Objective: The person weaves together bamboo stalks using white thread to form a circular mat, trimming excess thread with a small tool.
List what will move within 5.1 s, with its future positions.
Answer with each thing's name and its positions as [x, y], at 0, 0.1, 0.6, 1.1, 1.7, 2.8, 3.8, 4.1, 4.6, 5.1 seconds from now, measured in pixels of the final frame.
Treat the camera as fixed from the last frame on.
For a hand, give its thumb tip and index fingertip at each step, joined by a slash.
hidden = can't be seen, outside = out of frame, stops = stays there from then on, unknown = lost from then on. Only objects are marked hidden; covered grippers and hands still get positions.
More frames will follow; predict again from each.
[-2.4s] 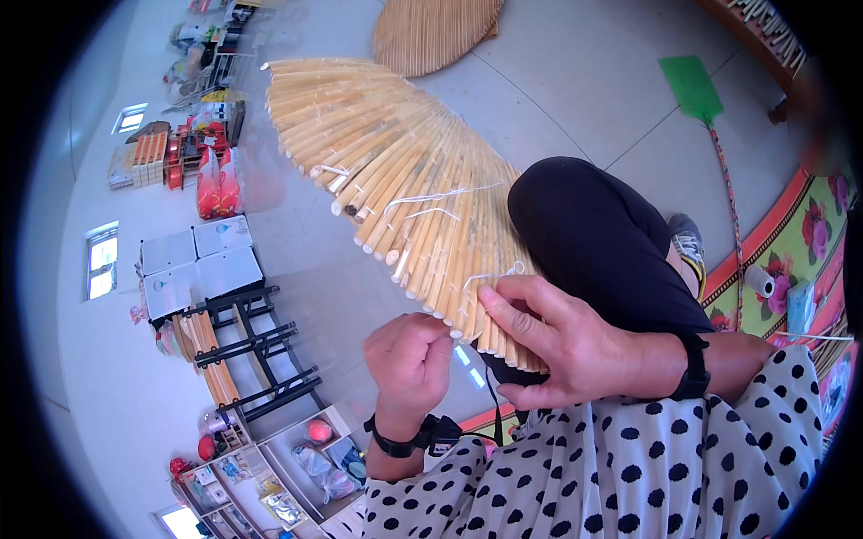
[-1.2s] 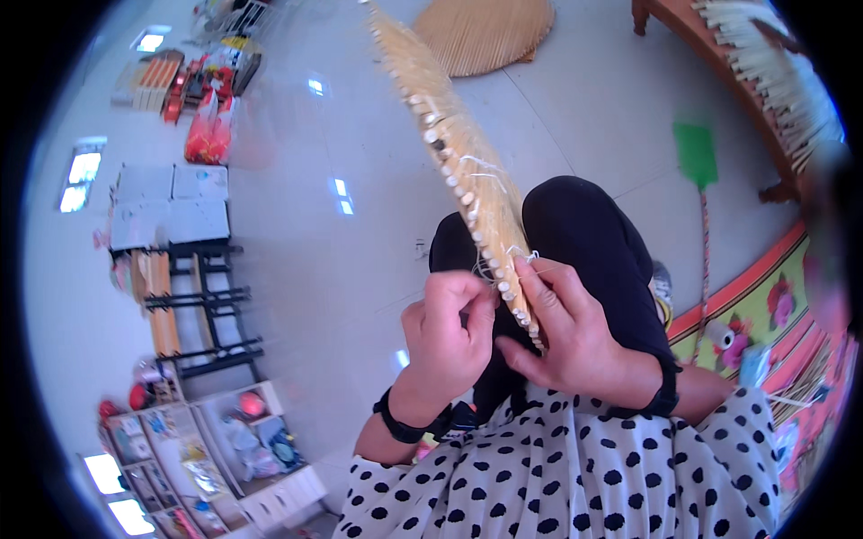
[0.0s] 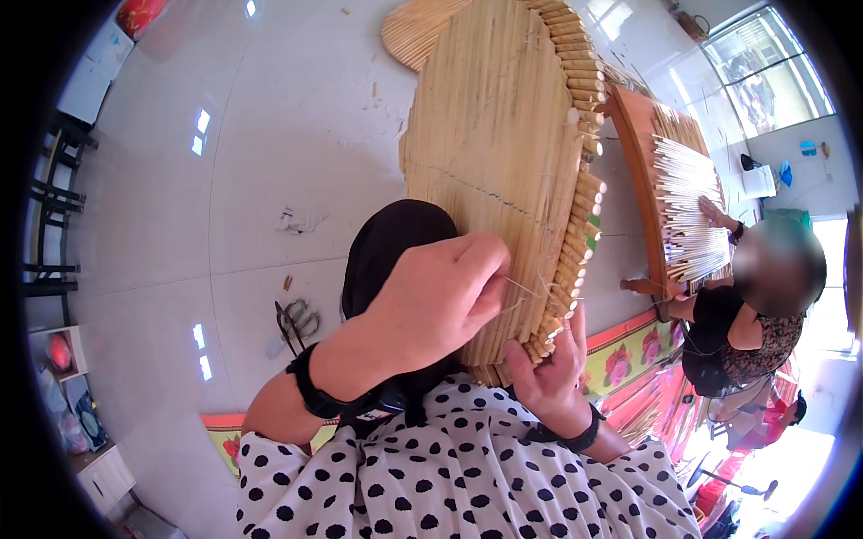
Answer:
round bamboo stalk mat: [499, 182] [501, 180] [492, 180] [488, 163] [486, 160] [463, 155] [477, 160] [477, 161] [471, 151] [475, 140]
needle with white thread: [515, 284] [497, 277] [510, 311] [515, 325] [478, 314] hidden [505, 310] [505, 310] [505, 310] hidden
left hand: [492, 287]/[496, 276] [468, 281]/[476, 279] [476, 334]/[477, 335] [459, 326]/[461, 321] [428, 325]/[444, 307] [404, 320]/[422, 304] [388, 261]/[392, 237] [410, 313]/[421, 302] [421, 313]/[426, 298] [423, 311]/[431, 288]
right hand: [513, 341]/[530, 301] [509, 342]/[531, 297] [481, 346]/[519, 287] [472, 356]/[511, 292] [471, 357]/[507, 272] [486, 379]/[496, 271] [464, 364]/[494, 274] [456, 363]/[496, 280] [434, 380]/[477, 288] [433, 369]/[477, 286]

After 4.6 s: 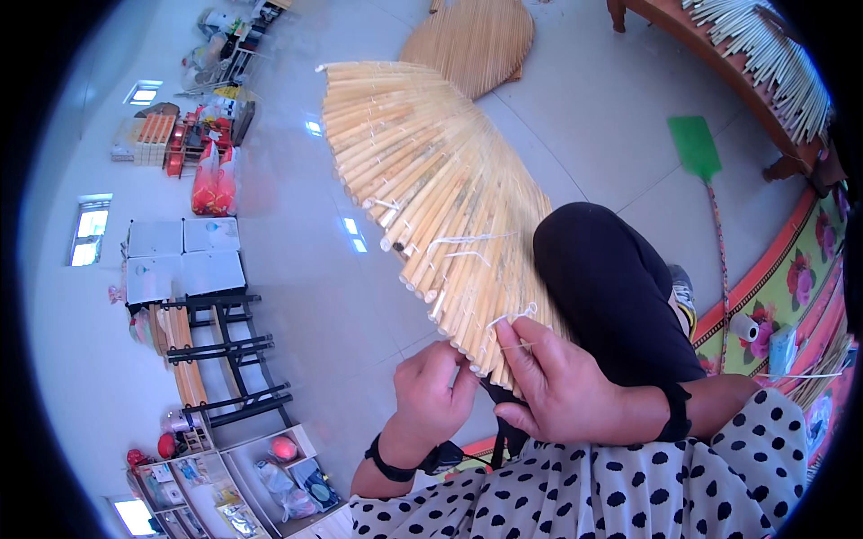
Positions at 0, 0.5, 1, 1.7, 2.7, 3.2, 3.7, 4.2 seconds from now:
round bamboo stalk mat: [445, 216] [447, 200] [448, 199] [447, 201] [446, 198] [454, 202] [474, 238] [472, 184]
left hand: [476, 359]/[469, 349] [479, 356]/[455, 346] [480, 362]/[460, 362] [330, 335]/[309, 308] [341, 218]/[287, 154] [387, 204]/[373, 170] [346, 256]/[340, 234] [385, 297]/[364, 274]
right hand: [500, 409]/[505, 327] [503, 399]/[505, 325] [499, 398]/[508, 329] [504, 389]/[501, 321] [508, 388]/[495, 324] [511, 405]/[499, 334] [553, 433]/[540, 407] [621, 250]/[589, 244]

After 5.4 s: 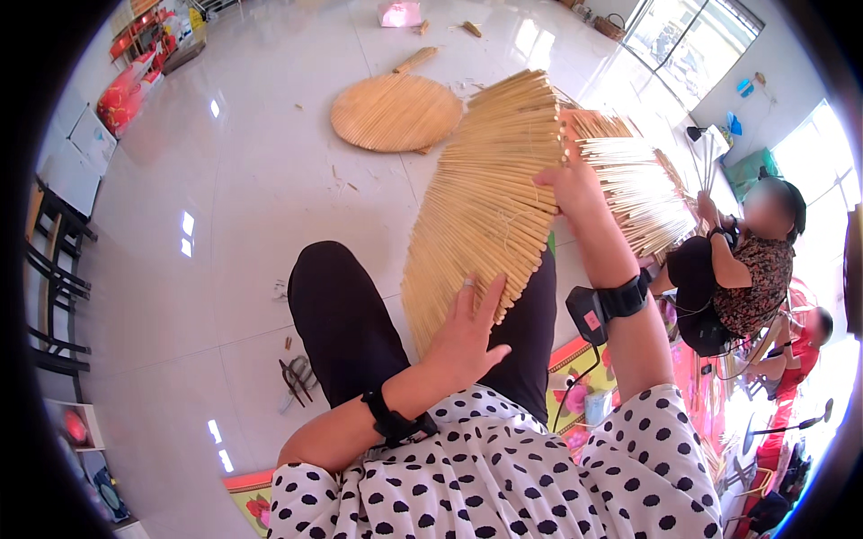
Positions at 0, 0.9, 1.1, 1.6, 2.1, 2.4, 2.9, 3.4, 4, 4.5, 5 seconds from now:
round bamboo stalk mat: [485, 209] [455, 201] [468, 200] [459, 206] [450, 205] [454, 211] [451, 209] [448, 197] [435, 199] [423, 200] [423, 200]
dark metal pliers: [295, 379] [295, 379] [295, 379] [295, 379] [269, 326] [327, 235] [462, 271] [474, 268] [444, 272] [399, 280] [291, 350]
needle with white thread: hidden hidden hidden hidden hidden hidden hidden hidden hidden [404, 252] [425, 302]
left hand: [504, 342]/[496, 276] [450, 318]/[434, 253] [299, 268]/[285, 243] [315, 388]/[304, 385] [271, 339]/[276, 337] [335, 279]/[350, 263] [464, 309]/[456, 307] [477, 307]/[470, 304] [450, 313]/[439, 308] [406, 322]/[388, 326] [303, 360]/[299, 365]
right hand: [541, 173]/[539, 178] [496, 233]/[498, 190] [519, 224]/[514, 200] [526, 214]/[531, 210] [491, 236]/[500, 207] [497, 233]/[504, 208] [498, 232]/[502, 207] [495, 232]/[500, 212] [493, 224]/[502, 224] [436, 249]/[426, 227] [450, 296]/[441, 284]

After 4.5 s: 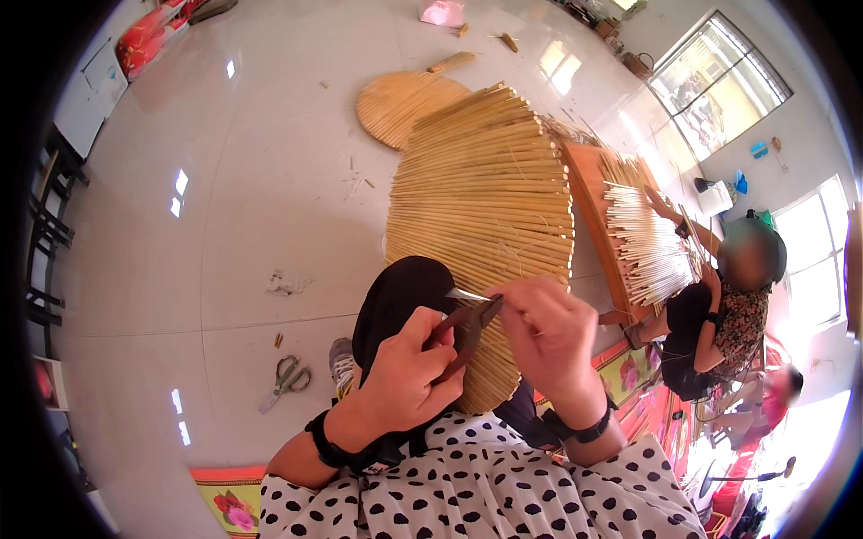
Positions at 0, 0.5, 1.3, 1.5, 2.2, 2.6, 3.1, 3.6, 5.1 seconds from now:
round bamboo stalk mat: [479, 236] [479, 236] [479, 236] [479, 236] [488, 235] [492, 232] [494, 219] stops
dark metal pliers: [467, 330] [280, 348] [289, 369] stops
needle with white thread: [469, 296] [476, 348] [485, 334] [473, 328] [265, 296] [518, 284] [526, 265] [520, 243] [496, 263]
left hand: [455, 367]/[435, 369] [290, 358]/[285, 363] [497, 343]/[516, 319] [499, 332]/[504, 326] [226, 272]/[226, 267] [514, 287]/[514, 273] [517, 265]/[527, 265] [518, 253]/[520, 258] [484, 262]/[486, 262]
right hand: [506, 302]/[505, 279] [502, 344]/[497, 334] [508, 335]/[504, 324] [540, 318]/[544, 305] [552, 281]/[558, 276] [553, 282]/[559, 275] [553, 278]/[562, 268] [551, 276]/[558, 265] [565, 276]/[564, 274]

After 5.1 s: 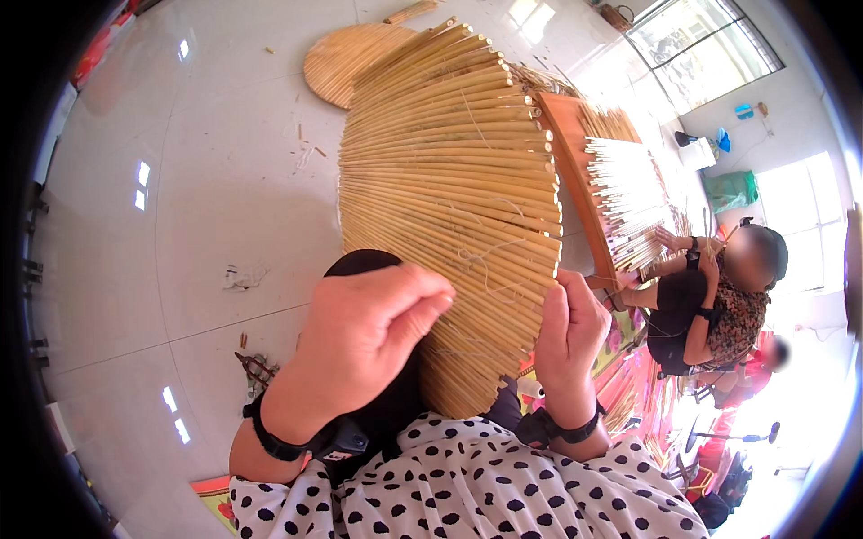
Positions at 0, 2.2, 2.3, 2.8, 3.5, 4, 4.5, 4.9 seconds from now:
round bamboo stalk mat: [452, 216] [467, 208] [467, 207] [487, 207] [467, 213] stops
needle with white thread: [454, 292] [188, 352] [213, 349] [337, 332] [450, 311] [486, 295] [486, 296] [469, 305]
left hand: [437, 293]/[441, 291] [108, 432]/[98, 419] unknown
right hand: [547, 286]/[545, 281] [538, 285]/[535, 281] [533, 286]/[532, 280] [524, 291]/[530, 287] [535, 290]/[535, 285] stops

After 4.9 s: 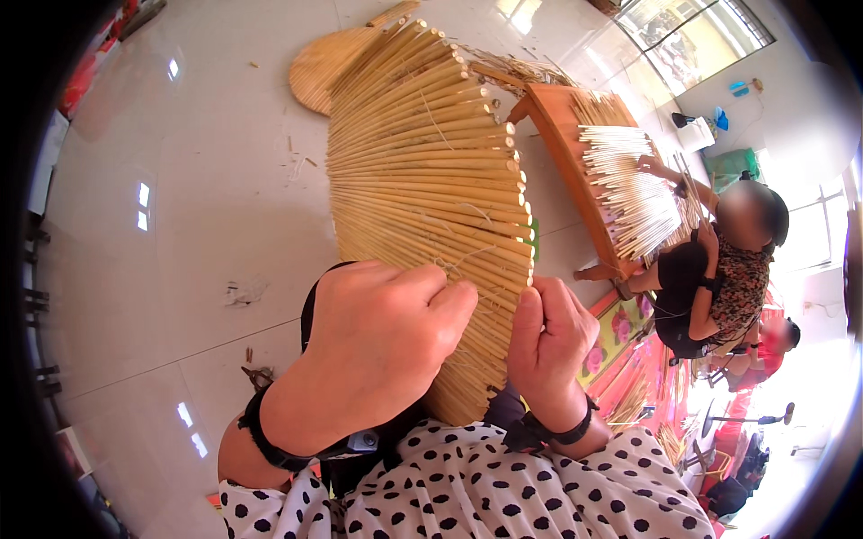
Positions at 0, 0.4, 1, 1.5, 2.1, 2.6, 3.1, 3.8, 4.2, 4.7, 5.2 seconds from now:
round bamboo stalk mat: [431, 216] [429, 222] [421, 212] [424, 201] [410, 208] [407, 220] [397, 215] [408, 217] stops
needle with white thread: [451, 308] [432, 319] hidden hidden [422, 310] hidden hidden [459, 299] stops
left hand: [429, 314]/[450, 298] [412, 307]/[430, 296] [354, 330]/[363, 318] [362, 329]/[385, 316] [397, 325]/[427, 299] [418, 317]/[453, 287] [418, 307]/[412, 302] [420, 315]/[431, 301] [423, 319]/[432, 302] stops
right hand: [524, 289]/[521, 287] [507, 311]/[496, 283] [443, 351]/[455, 312] [451, 345]/[460, 301] [460, 330]/[465, 298] [479, 327]/[482, 288] [488, 303]/[503, 299] [501, 301]/[512, 302] stops

